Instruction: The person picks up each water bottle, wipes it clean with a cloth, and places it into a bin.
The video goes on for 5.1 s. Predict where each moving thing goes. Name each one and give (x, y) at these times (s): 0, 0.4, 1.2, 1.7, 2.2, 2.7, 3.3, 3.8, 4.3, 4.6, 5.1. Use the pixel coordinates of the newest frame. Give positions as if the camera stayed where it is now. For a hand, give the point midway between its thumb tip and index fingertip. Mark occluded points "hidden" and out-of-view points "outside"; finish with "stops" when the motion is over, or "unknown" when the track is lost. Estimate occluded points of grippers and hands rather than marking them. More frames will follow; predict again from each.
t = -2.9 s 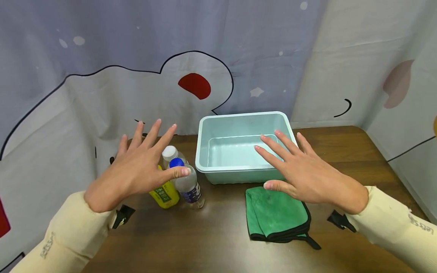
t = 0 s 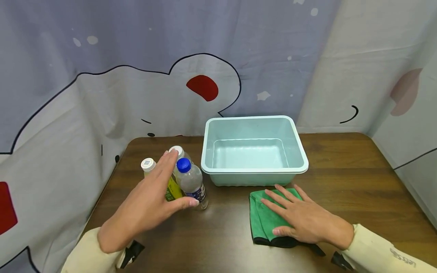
clear water bottle with blue cap: (194, 187) (194, 187) (194, 187) (196, 187) (195, 188) (200, 189) (210, 192) (224, 193) (240, 197) (246, 199) (250, 198)
green cloth with black trim: (277, 217) (277, 217) (277, 217) (275, 218) (273, 218) (270, 213) (270, 212) (271, 207) (275, 198) stops
left hand: (187, 173) (184, 169) (187, 166) (189, 167) (189, 168) (193, 169) (205, 174) (221, 174) (238, 177) (246, 178) (256, 181)
right hand: (263, 213) (264, 213) (264, 215) (265, 215) (270, 208) (271, 201) (273, 198) (274, 195) (279, 188) (278, 187) (274, 187)

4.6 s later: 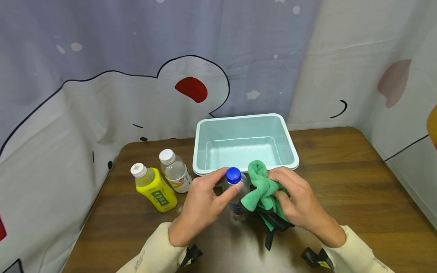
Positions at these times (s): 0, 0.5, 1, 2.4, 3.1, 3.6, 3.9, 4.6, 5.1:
clear water bottle with blue cap: (236, 199) (240, 198) (242, 196) (246, 198) (247, 198) (247, 199) (246, 201) (240, 200) (240, 201)
green cloth with black trim: (264, 196) (265, 197) (263, 196) (265, 205) (264, 220) (267, 234) (269, 236) (265, 234) (270, 217)
left hand: (236, 178) (246, 180) (245, 178) (249, 182) (248, 182) (249, 182) (247, 181) (244, 180) (244, 185)
right hand: (269, 185) (265, 186) (262, 184) (256, 190) (263, 203) (257, 208) (256, 210) (254, 213) (264, 200)

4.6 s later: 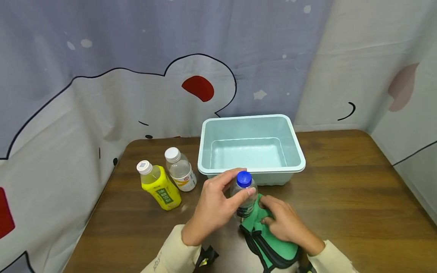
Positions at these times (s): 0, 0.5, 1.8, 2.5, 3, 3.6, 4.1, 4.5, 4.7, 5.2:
green cloth with black trim: (269, 236) (276, 219) (265, 213) (274, 234) (282, 222) (274, 197) (265, 210) (270, 229) (272, 231) (276, 209)
right hand: (258, 214) (269, 202) (261, 197) (257, 211) (268, 202) (264, 180) (263, 194) (262, 211) (260, 211) (270, 191)

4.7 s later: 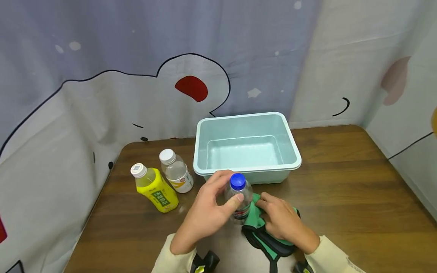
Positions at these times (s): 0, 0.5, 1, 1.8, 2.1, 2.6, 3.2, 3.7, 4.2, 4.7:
clear water bottle with blue cap: (239, 202) (237, 204) (234, 203) (237, 204) (238, 206) (239, 206) (237, 206) (234, 204) (234, 202) (235, 188)
green cloth with black trim: (269, 230) (271, 209) (254, 201) (274, 220) (277, 214) (279, 216) stops
left hand: (242, 187) (239, 184) (235, 187) (237, 187) (238, 190) (239, 189) (237, 190) (234, 188) (234, 183) (236, 170)
right hand: (258, 210) (267, 189) (245, 179) (261, 201) (264, 201) (255, 214) (265, 203) (295, 164) (291, 154) (291, 154)

